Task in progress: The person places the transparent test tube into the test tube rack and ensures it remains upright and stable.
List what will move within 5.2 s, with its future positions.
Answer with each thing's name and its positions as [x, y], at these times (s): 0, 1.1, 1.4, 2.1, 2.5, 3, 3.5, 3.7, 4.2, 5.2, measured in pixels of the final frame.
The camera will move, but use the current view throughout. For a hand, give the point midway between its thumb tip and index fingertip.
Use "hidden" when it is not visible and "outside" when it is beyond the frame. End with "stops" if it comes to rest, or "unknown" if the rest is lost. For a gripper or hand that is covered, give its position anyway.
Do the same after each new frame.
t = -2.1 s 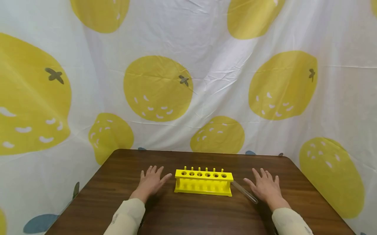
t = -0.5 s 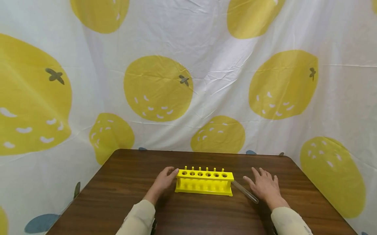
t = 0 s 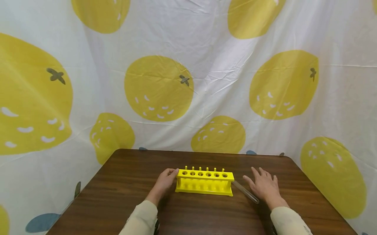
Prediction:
right hand: [246, 168] [243, 170] [241, 172] [237, 175] [236, 177] [235, 178] [234, 179] [234, 180] [235, 180] [240, 184]

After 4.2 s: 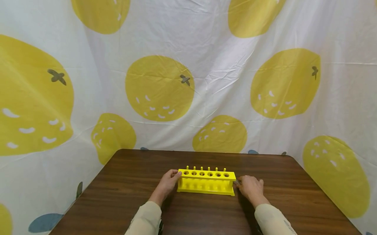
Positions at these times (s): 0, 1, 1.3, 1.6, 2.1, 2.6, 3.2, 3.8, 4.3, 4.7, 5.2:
transparent test tube: [245, 189] [245, 188] [246, 187] [246, 186] [243, 179] [242, 175] [243, 169] [243, 163] [243, 160] [243, 156] [243, 154]
right hand: [236, 180] [241, 183] [242, 183] [242, 180] [242, 175] [241, 171] [241, 166] [242, 160] [243, 155] [244, 152] [243, 149]

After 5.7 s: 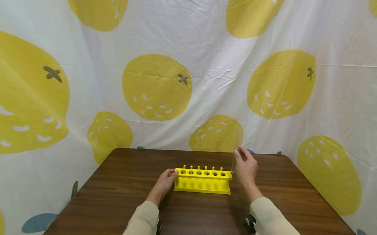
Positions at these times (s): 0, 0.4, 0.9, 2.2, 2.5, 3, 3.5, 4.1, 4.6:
transparent test tube: [236, 152] [232, 152] [228, 154] [225, 159] [224, 161] [224, 165] [223, 168] stops
right hand: [237, 146] [233, 147] [228, 148] [226, 154] [225, 155] [224, 159] [224, 161] [223, 164] [224, 165]

